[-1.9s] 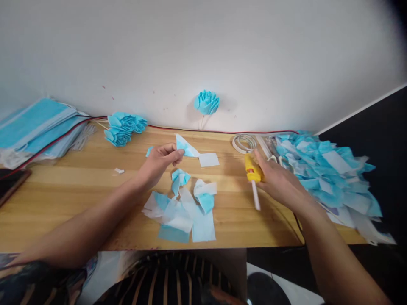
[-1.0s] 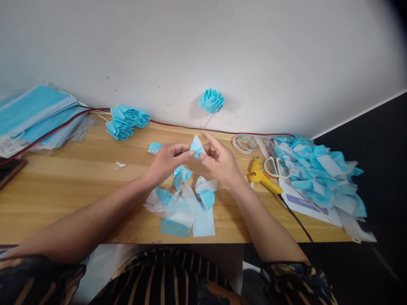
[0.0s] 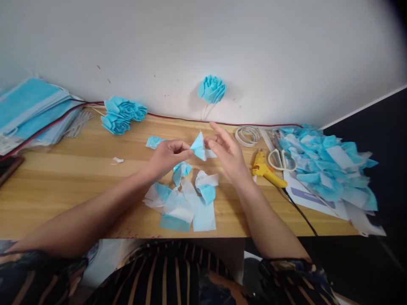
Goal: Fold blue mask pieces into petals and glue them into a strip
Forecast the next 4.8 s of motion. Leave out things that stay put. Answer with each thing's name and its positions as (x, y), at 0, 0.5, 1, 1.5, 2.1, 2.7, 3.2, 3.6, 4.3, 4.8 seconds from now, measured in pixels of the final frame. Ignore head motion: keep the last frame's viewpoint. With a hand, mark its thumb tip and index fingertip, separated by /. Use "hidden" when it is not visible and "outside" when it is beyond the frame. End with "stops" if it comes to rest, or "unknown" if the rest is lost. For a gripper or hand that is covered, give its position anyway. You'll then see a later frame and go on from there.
folded blue mask piece: (199, 147) (198, 146) (201, 141) (197, 140) (200, 144) (206, 147) (195, 147) (192, 142) (192, 143) (189, 140)
left hand: (195, 152)/(189, 158) (194, 151)/(188, 157) (193, 142)/(186, 157) (191, 142)/(183, 158) (194, 146)/(184, 161) (190, 141)/(184, 148) (192, 147)/(187, 153) (190, 142)/(183, 148) (191, 144)/(186, 149) (186, 139)/(184, 145)
right hand: (208, 140)/(208, 122) (209, 144)/(207, 123) (203, 148)/(203, 127) (203, 146)/(203, 123) (200, 150)/(203, 123) (201, 150)/(203, 124) (202, 151)/(202, 123) (204, 149)/(196, 143) (200, 154)/(195, 154) (202, 152)/(199, 144)

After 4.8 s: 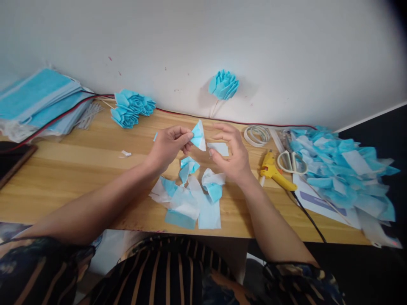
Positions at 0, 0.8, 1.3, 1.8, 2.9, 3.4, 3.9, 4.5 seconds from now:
yellow hot glue gun: (271, 169) (271, 169) (271, 169) (271, 169) (271, 169) (271, 169) (268, 169) (261, 168)
folded blue mask piece: (198, 136) (203, 140) (204, 141) (207, 142) (201, 140) (201, 142) (202, 143) (204, 145)
left hand: (195, 135)/(193, 141) (203, 141)/(198, 145) (205, 143)/(199, 147) (207, 140)/(201, 146) (202, 146)/(196, 148) stops
right hand: (212, 150)/(209, 140) (207, 148)/(211, 133) (206, 147)/(208, 124) (208, 146)/(208, 126) (240, 131)/(237, 116) (285, 189)/(278, 169) unknown

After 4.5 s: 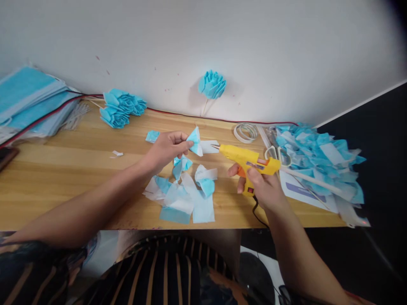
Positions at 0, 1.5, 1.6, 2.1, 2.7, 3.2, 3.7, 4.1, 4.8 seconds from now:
yellow hot glue gun: (248, 161) (238, 165) (238, 165) (246, 162) (240, 157) (240, 155) (248, 152) (239, 157) (242, 154)
folded blue mask piece: (195, 141) (194, 140) (194, 140) (193, 137) (199, 149) stops
left hand: (196, 145)/(188, 148) (194, 143)/(189, 147) (194, 142)/(189, 147) (195, 140)/(188, 146) (199, 151)/(193, 154) stops
right hand: (244, 166)/(230, 168) (232, 170)/(227, 182) (232, 170)/(227, 181) (237, 168)/(236, 159) (232, 163)/(228, 175) (232, 162)/(230, 173) (236, 158)/(235, 172) (231, 165)/(230, 176) (231, 161)/(230, 171)

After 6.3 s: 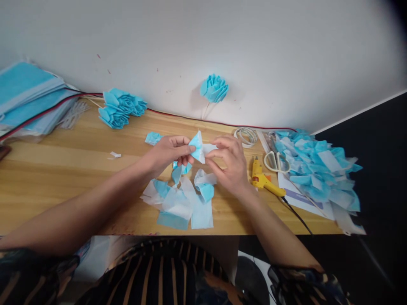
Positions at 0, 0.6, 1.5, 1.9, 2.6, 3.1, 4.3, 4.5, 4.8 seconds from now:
folded blue mask piece: (198, 147) (198, 146) (198, 147) (201, 146) (197, 147) (199, 152) (196, 154) stops
right hand: (209, 157)/(206, 158) (205, 156)/(205, 158) (201, 154)/(208, 145) (201, 154)/(210, 142) (210, 149)/(210, 137) (210, 148)/(211, 134) (197, 158)/(201, 160) stops

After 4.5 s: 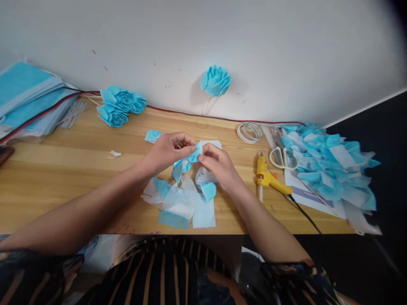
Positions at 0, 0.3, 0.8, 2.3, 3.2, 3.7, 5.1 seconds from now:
left hand: (198, 149)/(195, 149) (197, 149)/(194, 150) (198, 148)/(199, 152) (196, 150)/(197, 147) (195, 150)/(199, 148) (197, 153)/(201, 147) (199, 152)/(202, 141)

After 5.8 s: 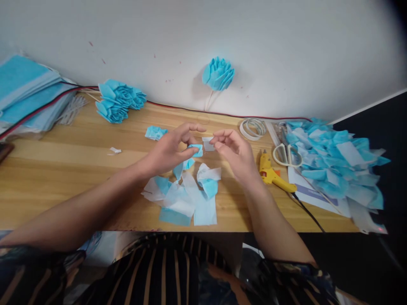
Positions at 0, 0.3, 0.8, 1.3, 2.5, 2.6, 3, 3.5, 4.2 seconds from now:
folded blue mask piece: (196, 150) (197, 152) (203, 147) (202, 144) (204, 134) (205, 129) (207, 141) (209, 143) (215, 141)
left hand: (196, 149)/(203, 131) (197, 150)/(205, 131) (198, 140)/(198, 121) (200, 148)/(195, 150) (198, 137)/(198, 142) (195, 132)/(193, 143) (197, 136)/(185, 152) (199, 139)/(194, 156) (202, 142)/(194, 143)
right hand: (212, 144)/(211, 138) (204, 154)/(204, 143) (207, 151)/(210, 133) (207, 147)/(209, 131) (213, 145)/(208, 136) (215, 144)/(213, 136) (215, 145)/(208, 137) (211, 144)/(202, 142) (220, 139)/(220, 138)

